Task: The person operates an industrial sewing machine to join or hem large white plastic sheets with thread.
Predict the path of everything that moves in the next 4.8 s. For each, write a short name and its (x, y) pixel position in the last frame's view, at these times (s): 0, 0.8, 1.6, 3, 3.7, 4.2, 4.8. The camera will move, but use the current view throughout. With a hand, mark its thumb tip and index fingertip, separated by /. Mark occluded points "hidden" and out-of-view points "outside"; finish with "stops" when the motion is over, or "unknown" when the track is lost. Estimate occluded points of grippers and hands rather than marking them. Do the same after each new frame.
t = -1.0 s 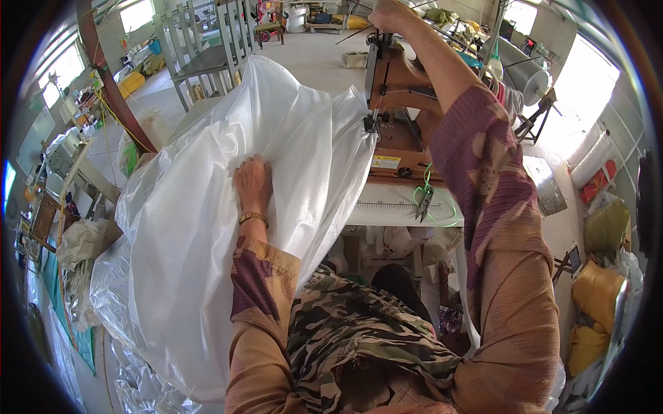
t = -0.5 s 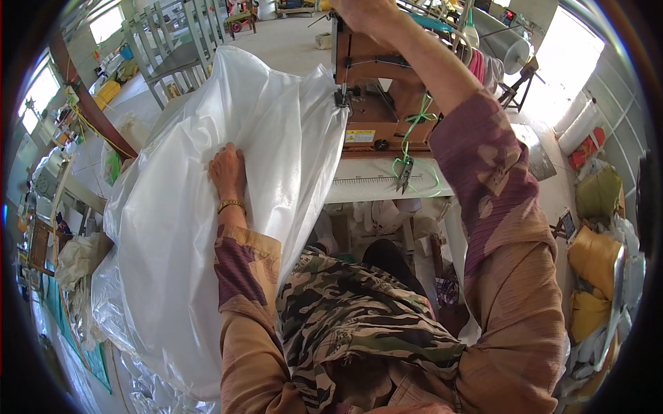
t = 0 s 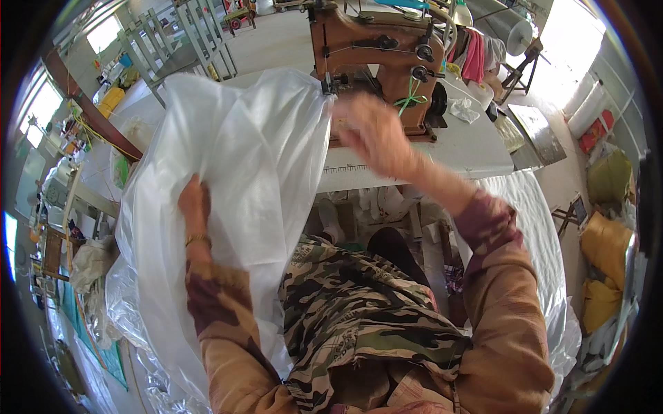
large white plastic sheet: (223, 197) (208, 215) (159, 217) (135, 219) (208, 236) (238, 217) (224, 209)
left hand: (201, 184)/(197, 182) (330, 288)/(327, 282) unknown
right hand: (337, 133)/(335, 115) (256, 252)/(261, 264) (265, 212)/(270, 203) (250, 224)/(251, 226) (309, 235)/(300, 238) (319, 244)/(324, 244) (336, 103)/(336, 103)

